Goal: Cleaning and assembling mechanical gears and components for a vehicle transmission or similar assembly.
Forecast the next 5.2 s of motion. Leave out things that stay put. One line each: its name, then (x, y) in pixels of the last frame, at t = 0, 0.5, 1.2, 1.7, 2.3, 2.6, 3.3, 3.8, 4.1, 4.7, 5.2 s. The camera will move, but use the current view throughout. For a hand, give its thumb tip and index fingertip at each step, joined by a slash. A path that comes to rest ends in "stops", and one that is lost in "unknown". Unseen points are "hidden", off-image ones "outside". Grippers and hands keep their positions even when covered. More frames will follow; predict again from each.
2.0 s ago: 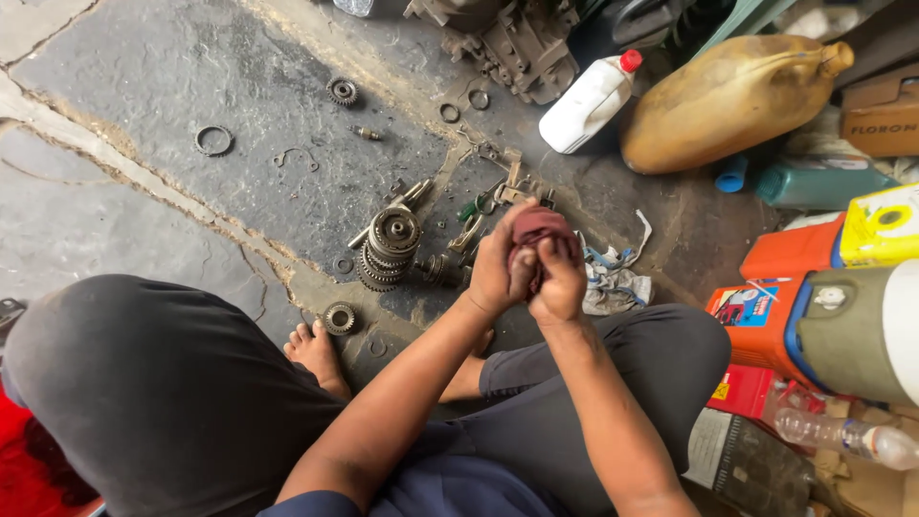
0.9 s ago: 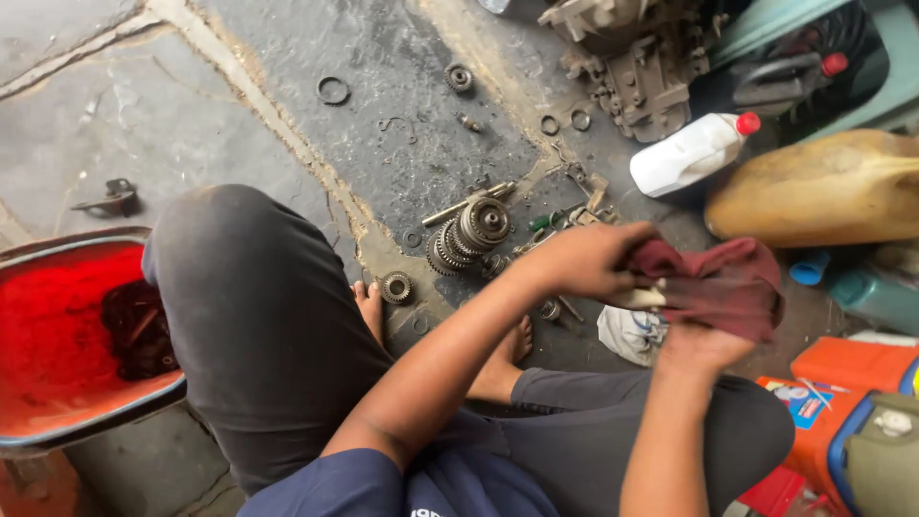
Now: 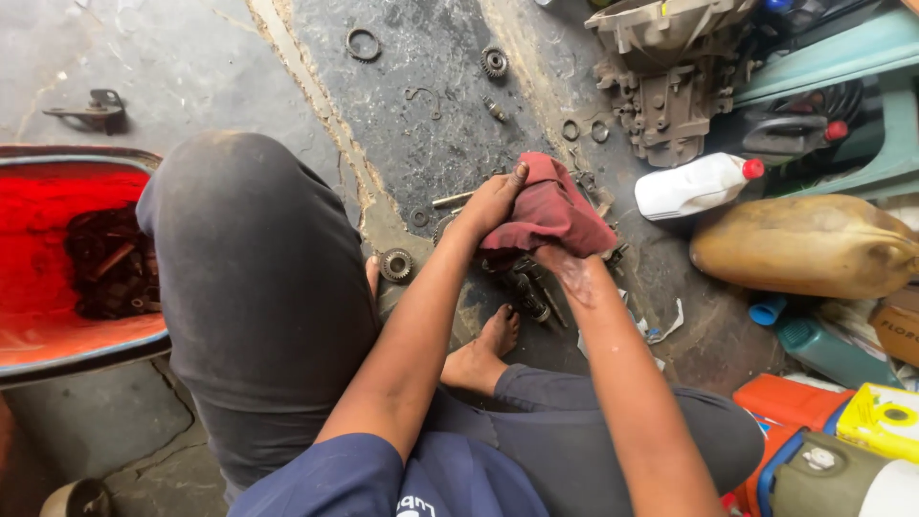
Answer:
dark red cloth rag: (550, 213) (541, 216) (551, 227) (576, 231) (565, 225) (564, 228) (550, 208) (581, 213) (586, 223) (587, 213) (597, 215)
steel shaft with stacked gears: (488, 244) (456, 232) (465, 225) (511, 226) (496, 224) (508, 220) (500, 214) (509, 209) (509, 218) (517, 220) (504, 219)
left hand: (523, 167)/(529, 187) (526, 160)/(523, 190) (523, 160)/(524, 175) (543, 186)/(541, 183) (545, 182)/(542, 186) (541, 181)/(540, 186) (514, 173)/(525, 176) (527, 165)/(539, 179) (552, 181)/(551, 184) (559, 181)/(557, 194) (568, 185)/(559, 194)
right hand: (565, 184)/(562, 184) (543, 204)/(543, 199) (520, 229)/(531, 208) (569, 216)/(572, 212) (551, 208)/(558, 201) (538, 215)/(545, 205) (552, 207)/(557, 196) (564, 214)/(571, 202) (562, 220)/(566, 205) (569, 193)/(551, 172) (625, 206)/(596, 184)

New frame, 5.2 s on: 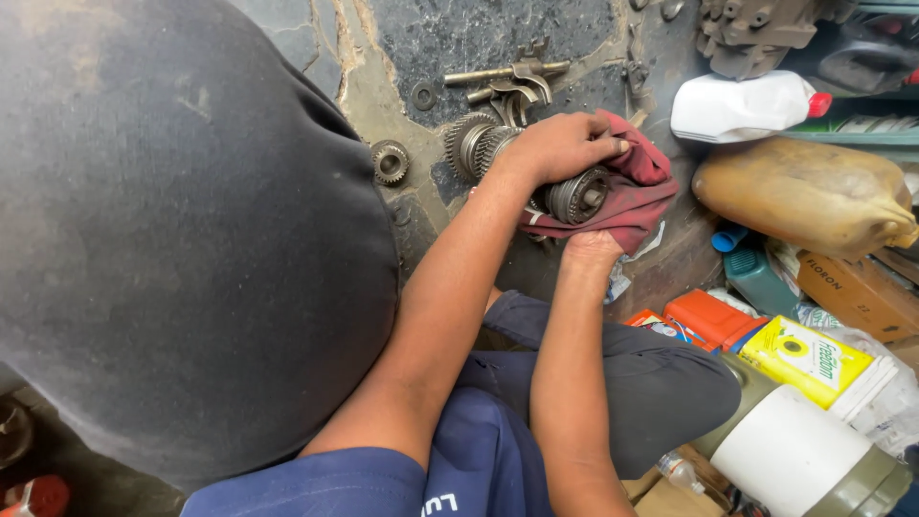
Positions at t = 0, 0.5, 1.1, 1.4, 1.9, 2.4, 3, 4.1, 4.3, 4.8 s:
dark red cloth rag: (636, 187) (653, 194) (624, 185) (631, 174) (631, 183) (626, 190) (626, 194) (600, 168) (592, 148) (631, 167)
steel shaft with stacked gears: (534, 171) (535, 168) (521, 158) (519, 155) (529, 158) (526, 155) (524, 179) (526, 180) (527, 171) (525, 160)
left hand: (625, 148)/(601, 148) (630, 131)/(611, 134) (633, 128)/(610, 140) (623, 115)/(594, 137) (628, 120)/(609, 134) (628, 114)/(609, 130) (600, 110)/(581, 126) (578, 157)/(556, 113) (578, 123)/(542, 111) (578, 98)/(557, 95)
right hand: (673, 185)/(649, 148) (672, 178)/(647, 146) (634, 205)/(624, 178) (632, 211)/(628, 184) (601, 209)/(611, 171) (572, 175)/(592, 129) (569, 172)/(598, 116) (545, 188)/(541, 137) (540, 169)/(541, 120) (560, 200)/(586, 108)

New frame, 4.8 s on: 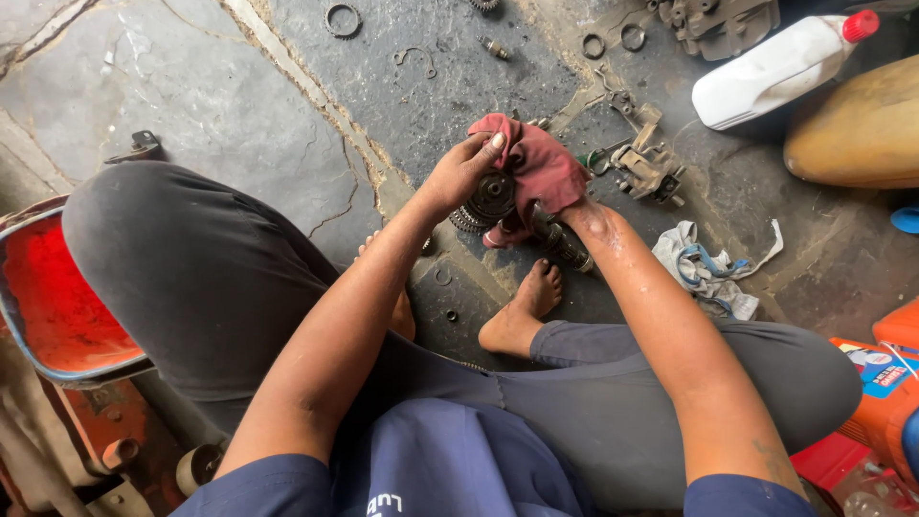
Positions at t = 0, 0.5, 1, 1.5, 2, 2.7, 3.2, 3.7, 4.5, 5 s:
dark red cloth rag: (536, 167) (536, 172) (565, 149) (588, 150) (631, 169) (660, 246) (657, 227) (630, 211) (559, 178) (606, 179)
steel shaft with stacked gears: (484, 200) (481, 202) (466, 211) stops
left hand: (498, 138)/(505, 143) (464, 118)/(497, 133) (350, 105)/(460, 77) (596, 201)/(585, 88) (516, 142)/(537, 135) (631, 299)/(705, 238) (620, 278)/(651, 238) (596, 261)/(632, 214) (536, 167)/(557, 171) (556, 173)/(567, 147)
right hand: (488, 216)/(470, 145) (530, 190)/(527, 164) (526, 175)/(526, 149) (533, 134)/(555, 69) (578, 210)/(549, 158) (646, 229)/(627, 191) unknown

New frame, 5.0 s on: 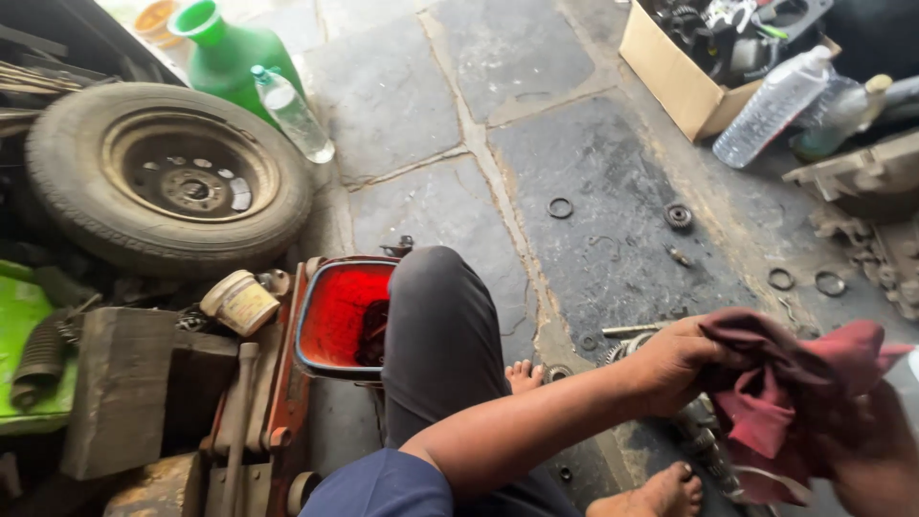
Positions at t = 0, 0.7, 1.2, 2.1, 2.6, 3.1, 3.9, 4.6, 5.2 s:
dark red cloth rag: (787, 391) (729, 457) (699, 417) (748, 374) (737, 346) (786, 464) (844, 451) (666, 362) (662, 368)
steel shaft with stacked gears: (627, 352) (627, 352) (627, 352) (627, 352) (627, 352) (627, 352) (627, 352) (639, 370) (634, 369)
left hand: (733, 361)/(749, 345) (670, 424)/(693, 419) (641, 368)/(681, 393) (721, 295)/(730, 307) (702, 282)/(713, 279) (659, 508)/(684, 509) outside/(701, 484) (640, 416)/(663, 322) (653, 414)/(678, 343)
right hand: (714, 359)/(727, 336) (791, 483)/(801, 460) (885, 496)/(860, 441) (824, 451)/(799, 407) (849, 447)/(845, 423) (901, 504)/outside (750, 402)/(738, 398) (662, 389)/(652, 364) (666, 393)/(651, 376)

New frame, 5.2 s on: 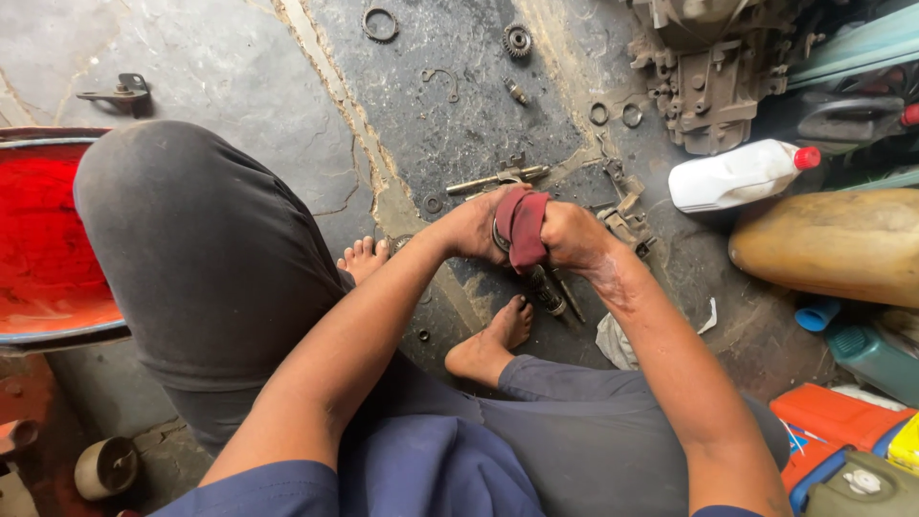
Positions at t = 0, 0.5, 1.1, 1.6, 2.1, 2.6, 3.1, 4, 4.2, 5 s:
left hand: (511, 268)/(532, 191) (516, 272)/(540, 196) (510, 270)/(535, 190) (513, 270)/(538, 188) (512, 267)/(536, 188) (510, 268)/(537, 182) (504, 270)/(533, 178) (511, 266)/(537, 180) (508, 265)/(532, 175) (534, 258)/(527, 175)
right hand: (526, 249)/(513, 235) (518, 250)/(510, 235) (524, 240)/(514, 227) (527, 244)/(516, 235) (533, 238)/(524, 222) (529, 245)/(511, 231) (526, 252)/(519, 228) (519, 252)/(510, 242) (529, 237)/(517, 226) (532, 235)/(524, 211)

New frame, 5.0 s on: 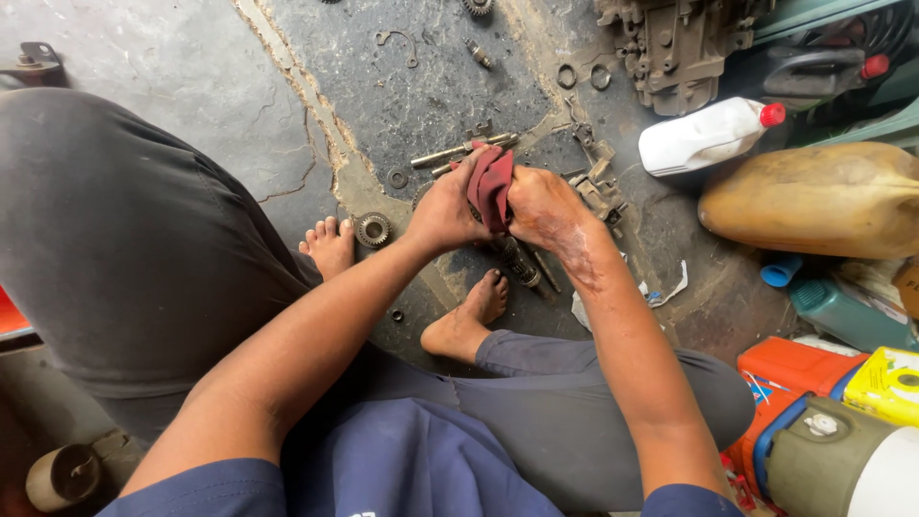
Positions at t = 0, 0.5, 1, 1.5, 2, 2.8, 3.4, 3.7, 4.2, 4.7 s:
steel shaft with stacked gears: (474, 208) hidden hidden hidden (433, 199) (431, 199) hidden hidden hidden hidden
left hand: (503, 233)/(493, 146) (506, 222)/(489, 140) (500, 222)/(477, 135) (501, 224)/(481, 138) (507, 225)/(480, 135) (503, 232)/(491, 137) (494, 233)/(484, 130) (497, 230)/(481, 127) (494, 237)/(488, 134) (494, 240)/(486, 137)
right hand: (500, 209)/(490, 185) (504, 213)/(473, 193) (491, 198)/(474, 157) (481, 221)/(460, 185) (477, 190)/(471, 150) (490, 220)/(477, 197) (489, 209)/(481, 197) (481, 194)/(488, 177) (497, 218)/(485, 208) (494, 228)/(495, 220)

